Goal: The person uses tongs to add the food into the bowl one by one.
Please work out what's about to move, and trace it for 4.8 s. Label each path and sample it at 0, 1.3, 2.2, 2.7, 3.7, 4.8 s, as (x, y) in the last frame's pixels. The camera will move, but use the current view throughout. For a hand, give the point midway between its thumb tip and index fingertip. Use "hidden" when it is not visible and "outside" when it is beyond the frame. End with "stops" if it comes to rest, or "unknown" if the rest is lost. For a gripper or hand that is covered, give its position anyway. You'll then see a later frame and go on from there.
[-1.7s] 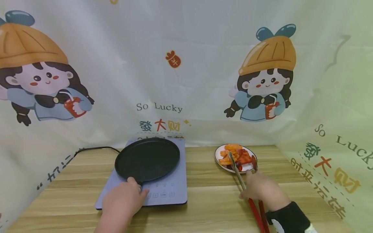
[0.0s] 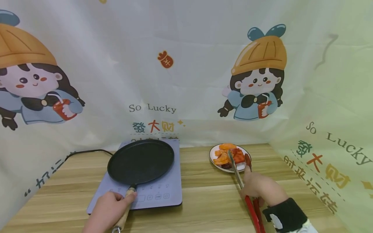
metal tongs with red handles: (246, 188) (249, 152) (263, 162) (262, 163) (258, 165) (259, 163)
right hand: (236, 175) (237, 148) (251, 159) (248, 161) (245, 165) (247, 161)

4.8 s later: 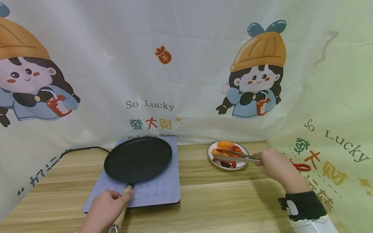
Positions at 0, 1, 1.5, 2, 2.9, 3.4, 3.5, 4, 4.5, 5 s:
metal tongs with red handles: (258, 161) (241, 157) (222, 160) (213, 162) (203, 161) (195, 156) (192, 157) (188, 159) (190, 158) (197, 162)
long orange food piece: (221, 153) (202, 148) (184, 155) (175, 156) (167, 156) (159, 152) (157, 153) (154, 157) (154, 163) (154, 163)
right hand: (245, 159) (229, 156) (211, 160) (204, 162) (196, 162) (190, 159) (188, 158) (184, 161) (184, 159) (191, 162)

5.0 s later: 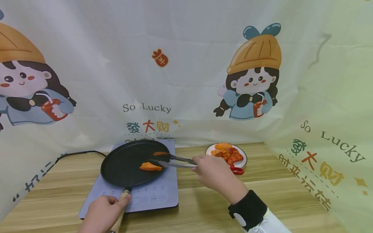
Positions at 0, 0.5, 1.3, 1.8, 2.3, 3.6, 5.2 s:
metal tongs with red handles: (195, 164) (204, 166) (227, 159) (246, 156) (253, 156) (264, 165) (262, 164)
right hand: (189, 165) (196, 166) (216, 158) (232, 155) (238, 155) (249, 165) (246, 164)

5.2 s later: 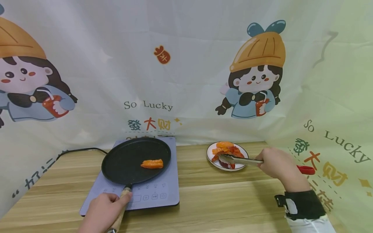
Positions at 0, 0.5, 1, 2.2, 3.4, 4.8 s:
metal tongs with red handles: (264, 164) (261, 166) (257, 169) (257, 168) (258, 162) (201, 147)
dark red curled food piece: (225, 164) (225, 164) (225, 164) (223, 161) (220, 152) (167, 138)
right hand: (247, 163) (246, 166) (244, 164) (244, 165) (241, 160) (193, 148)

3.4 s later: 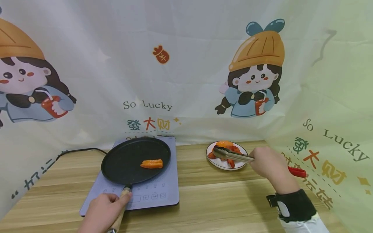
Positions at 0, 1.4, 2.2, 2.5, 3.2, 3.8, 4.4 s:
metal tongs with red handles: (257, 161) (200, 146) (188, 152) (188, 154) (186, 154) (188, 151) (207, 152)
dark red curled food piece: (220, 151) (167, 138) (155, 149) (154, 151) stops
right hand: (240, 160) (192, 147) (182, 154) (180, 155) (178, 156) (181, 153) (199, 153)

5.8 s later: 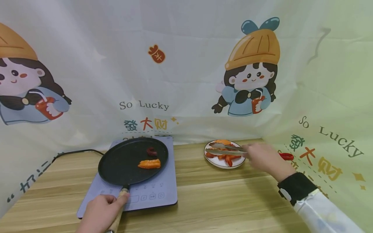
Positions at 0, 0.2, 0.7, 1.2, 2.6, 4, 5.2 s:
metal tongs with red handles: (247, 152) (249, 150) (248, 146) (245, 145) (244, 147) (244, 145) (229, 136)
red-orange food piece: (210, 155) (210, 155) (210, 155) (210, 155) (211, 151) (209, 145) (190, 135)
right hand: (235, 152) (236, 152) (238, 149) (236, 146) (234, 150) (234, 148) (220, 139)

